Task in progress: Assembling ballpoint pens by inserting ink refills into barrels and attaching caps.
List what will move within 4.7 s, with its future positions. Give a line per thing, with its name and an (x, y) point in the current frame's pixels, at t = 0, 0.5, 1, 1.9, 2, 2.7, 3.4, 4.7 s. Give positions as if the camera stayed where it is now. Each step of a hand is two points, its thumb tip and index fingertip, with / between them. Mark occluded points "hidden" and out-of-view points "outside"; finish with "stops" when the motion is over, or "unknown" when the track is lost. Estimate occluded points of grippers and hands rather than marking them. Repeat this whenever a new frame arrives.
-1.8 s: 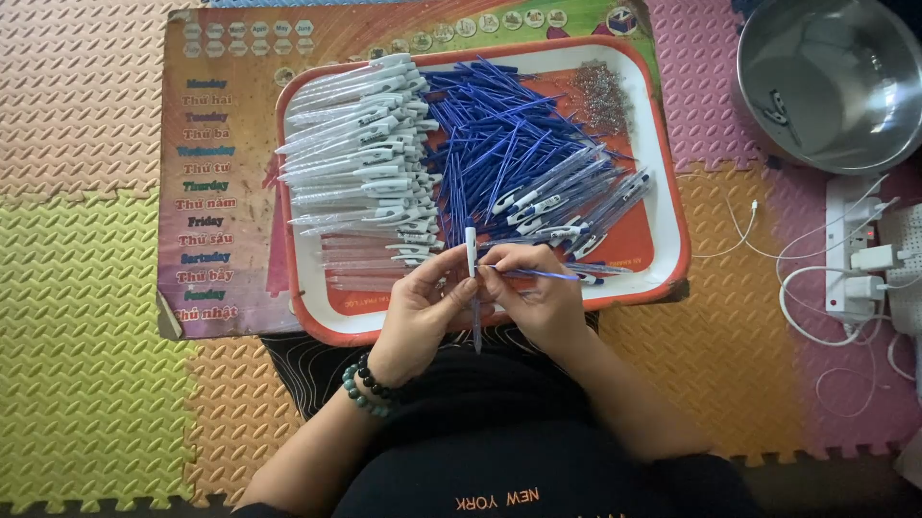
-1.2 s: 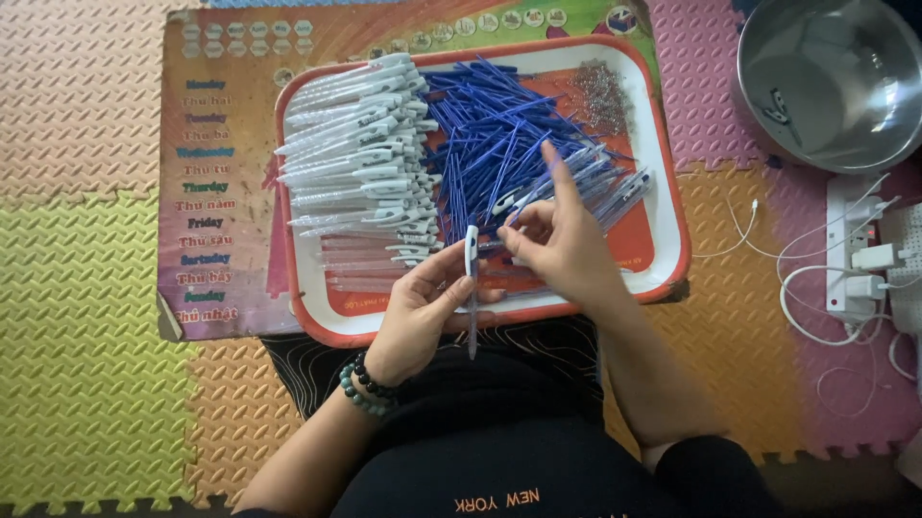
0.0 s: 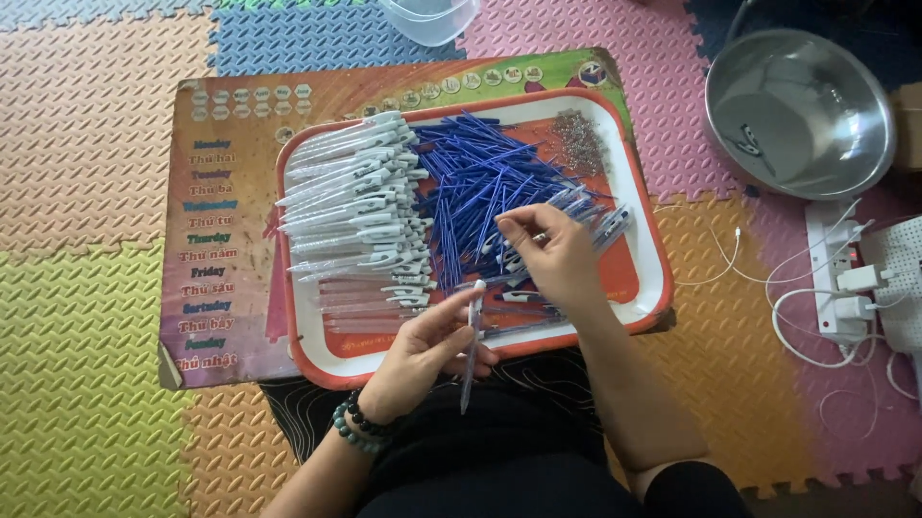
clear pen barrel with white clip: (471, 347) (464, 349) (435, 377) (357, 280) (365, 290) (353, 288) hidden hidden
clear pen barrel with white clip: hidden hidden hidden hidden hidden hidden (524, 306) (473, 322)
blue ink refill: hidden hidden (492, 276) (641, 161) (644, 141) (583, 193) hidden (523, 290)
left hand: (466, 331)/(477, 286) (456, 321)/(473, 295) (440, 340)/(459, 320) (365, 310)/(352, 269) (353, 307)/(357, 280) (362, 296)/(381, 282) (383, 289)/(391, 274) (470, 321)/(461, 276)
right hand: (494, 223)/(499, 222) (501, 262)/(463, 258) (516, 243)/(494, 238) (634, 157)/(615, 152) (644, 136)/(636, 134) (590, 209)/(569, 200) (554, 298)/(553, 278) (474, 308)/(488, 299)

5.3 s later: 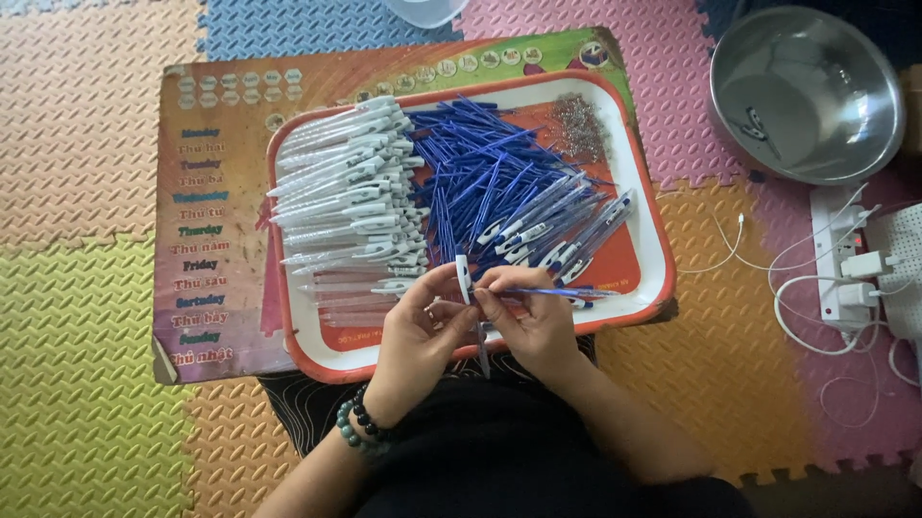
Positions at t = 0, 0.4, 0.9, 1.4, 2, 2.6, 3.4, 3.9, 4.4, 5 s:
clear pen barrel with white clip: (473, 314) (472, 316) (475, 329) (482, 346) (477, 354) (465, 346) (432, 378) (368, 268) (362, 289) hidden
blue ink refill: (534, 291) (516, 291) hidden hidden hidden hidden hidden hidden hidden hidden
blue ink refill: hidden hidden hidden hidden hidden hidden (490, 267) (633, 122) (642, 110) (577, 185)
left hand: (476, 314)/(457, 259) (470, 309)/(455, 263) (476, 322)/(466, 275) (483, 342)/(489, 296) (481, 352)/(489, 303) (458, 309)/(472, 290) (440, 334)/(457, 318) (375, 304)/(352, 251) (367, 299)/(375, 282) (390, 291)/(389, 275)
right hand: (476, 293)/(493, 290) (469, 295)/(474, 280) (486, 246)/(485, 248) (492, 258)/(483, 268) (505, 231)/(491, 234) (491, 264)/(453, 267) (507, 252)/(486, 255) (623, 125)/(614, 122) (622, 133)/(618, 116) (539, 296)/(544, 281)

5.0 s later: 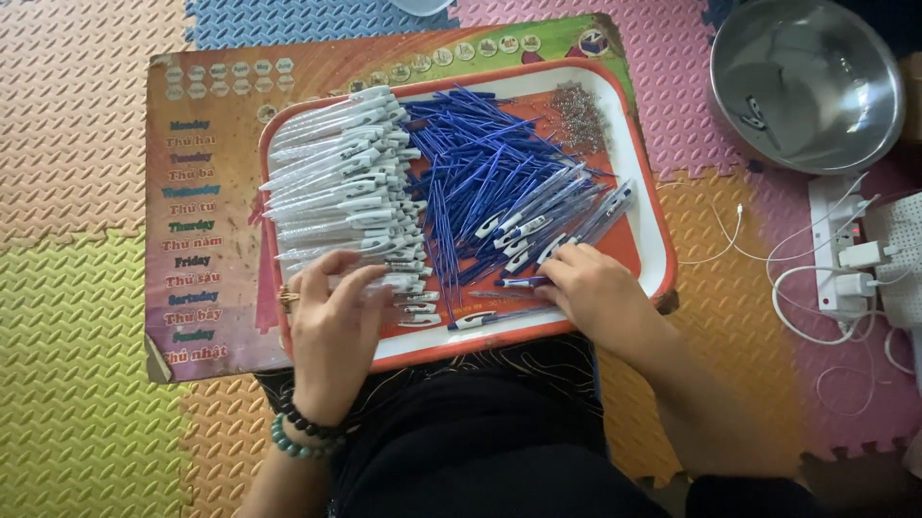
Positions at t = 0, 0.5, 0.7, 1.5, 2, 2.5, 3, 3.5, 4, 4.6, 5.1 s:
clear pen barrel with white clip: (547, 283) (474, 296) (476, 330) (473, 315) (472, 318) (471, 316) (472, 319) (487, 339) (487, 355) (467, 338) (453, 364)
blue ink refill: (578, 177) (523, 241) (501, 266) (535, 268) (523, 278) (527, 291) (514, 239) hidden hidden hidden hidden
left hand: (386, 286)/(385, 270) (450, 278)/(464, 264) (458, 288)/(471, 270) (468, 306)/(465, 257) (468, 310)/(462, 260) (469, 313)/(459, 258) (468, 309)/(463, 263) (488, 333)/(487, 284) (488, 349)/(491, 299) (460, 311)/(468, 279) (448, 336)/(468, 326)
right hand: (537, 289)/(543, 274) (481, 288)/(478, 286) (536, 238)/(509, 258) (482, 288)/(495, 279) (472, 291)/(487, 286) (467, 295)/(478, 292) (497, 269)/(528, 185) (484, 260)/(484, 269) (510, 210)/(496, 227) (493, 258)/(462, 252) (516, 233)/(492, 241)

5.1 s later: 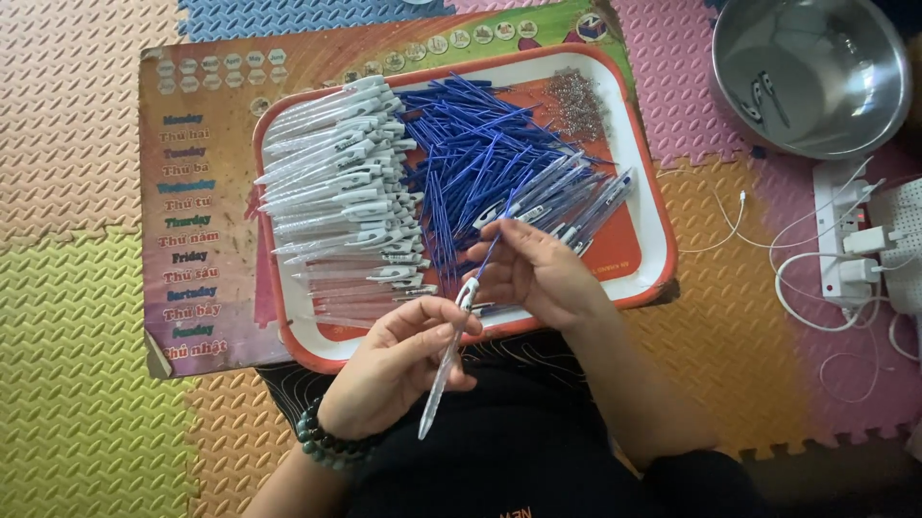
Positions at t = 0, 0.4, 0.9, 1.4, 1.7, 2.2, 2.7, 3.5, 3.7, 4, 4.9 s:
clear pen barrel with white clip: (447, 358) (446, 363) (438, 358) (363, 274) (347, 267) hidden hidden hidden hidden hidden hidden
clear pen barrel with white clip: hidden hidden hidden (531, 291) (531, 291) (531, 291) (506, 303) (475, 310) stops
blue ink refill: (494, 240) (495, 249) (510, 240) (650, 96) (645, 91) hidden hidden (535, 267) (526, 272) (529, 269) (518, 304)
left hand: (442, 330)/(462, 319) (444, 337)/(464, 324) (443, 338)/(460, 294) (357, 285)/(370, 257) (353, 283)/(367, 259) (360, 275)/(373, 261) (445, 291)/(461, 273) (472, 312)/(470, 273) (473, 314)/(468, 270) (471, 310)/(464, 264) (473, 311)/(460, 265)
right hand: (512, 222)/(488, 232) (501, 249)/(491, 236) (524, 228)/(514, 216) (648, 96)/(661, 84) (638, 94)/(649, 83) (552, 243)/(544, 235) (521, 288)/(526, 277) (547, 254)/(513, 270) (494, 282)/(497, 274) (485, 283)/(492, 277) (472, 290)/(477, 288)

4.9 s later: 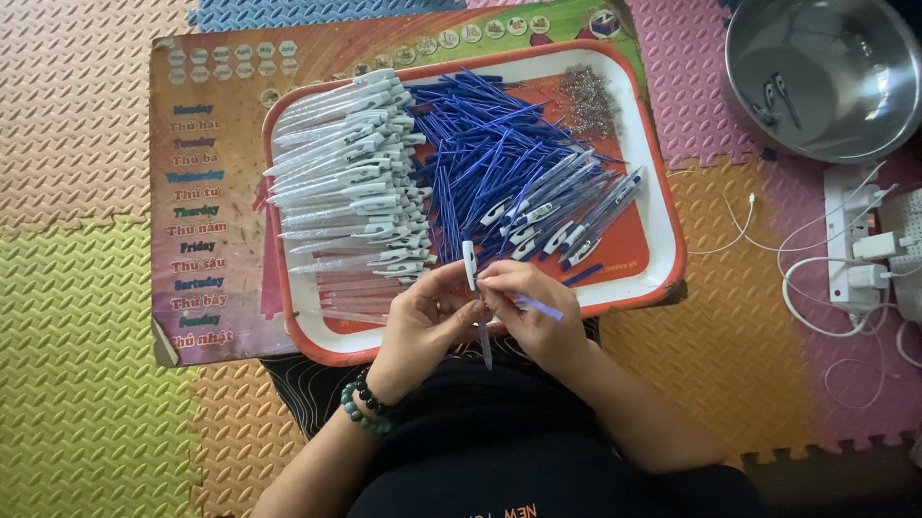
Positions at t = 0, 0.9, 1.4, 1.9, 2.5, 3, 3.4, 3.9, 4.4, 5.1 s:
clear pen barrel with white clip: (478, 304) (486, 321) (485, 331) (480, 338) (466, 353) (459, 359) (377, 272) (346, 262) hidden hidden
blue ink refill: hidden hidden hidden hidden (492, 232) (524, 196) (643, 55) (620, 90) (599, 175) (631, 188)
left hand: (479, 305)/(467, 259) (485, 328)/(482, 278) (485, 333)/(488, 285) (478, 319)/(488, 286) (460, 327)/(473, 307) (457, 333)/(469, 315) (373, 293)/(376, 260) (346, 267)/(352, 255) (413, 278)/(425, 269) (465, 302)/(473, 291)
right hand: (479, 285)/(484, 282) (485, 243)/(493, 254) (528, 186)/(510, 192) (512, 228)/(474, 224) (497, 245)/(476, 253) (526, 217)/(508, 218) (619, 89)/(605, 93) (600, 129)/(599, 108) (577, 191)/(576, 192) (615, 194)/(610, 194)

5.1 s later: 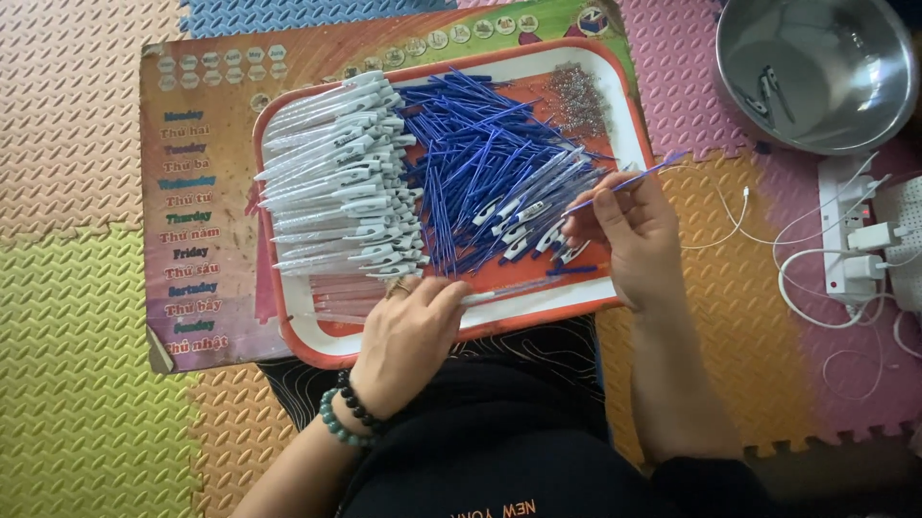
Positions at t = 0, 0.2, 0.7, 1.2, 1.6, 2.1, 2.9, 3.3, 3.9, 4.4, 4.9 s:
clear pen barrel with white clip: (498, 292) (485, 289) (446, 290) (462, 309) (464, 307) (465, 307) (467, 313) (472, 329) (466, 337) (440, 348) (426, 371)
blue ink refill: (622, 184) (604, 194) (523, 250) (522, 262) (520, 267) (512, 285) hidden hidden hidden hidden hidden
left hand: (459, 301)/(467, 290) (443, 286)/(459, 274) (413, 252)/(417, 225) (458, 293)/(445, 235) (471, 304)/(449, 234) (471, 303)/(444, 232) (469, 306)/(456, 250) (477, 321)/(477, 267) (462, 316)/(453, 253) (440, 310)/(456, 296) (432, 326)/(449, 313)
right hand: (606, 190)/(602, 191) (588, 197)/(582, 198) (490, 270)/(496, 261) (470, 270)/(481, 266) (468, 279)/(477, 274) (461, 281)/(468, 279) (472, 243)/(461, 242) (486, 236)/(479, 247) (487, 219)/(475, 200) (479, 262)/(454, 251) (492, 251)/(469, 253)

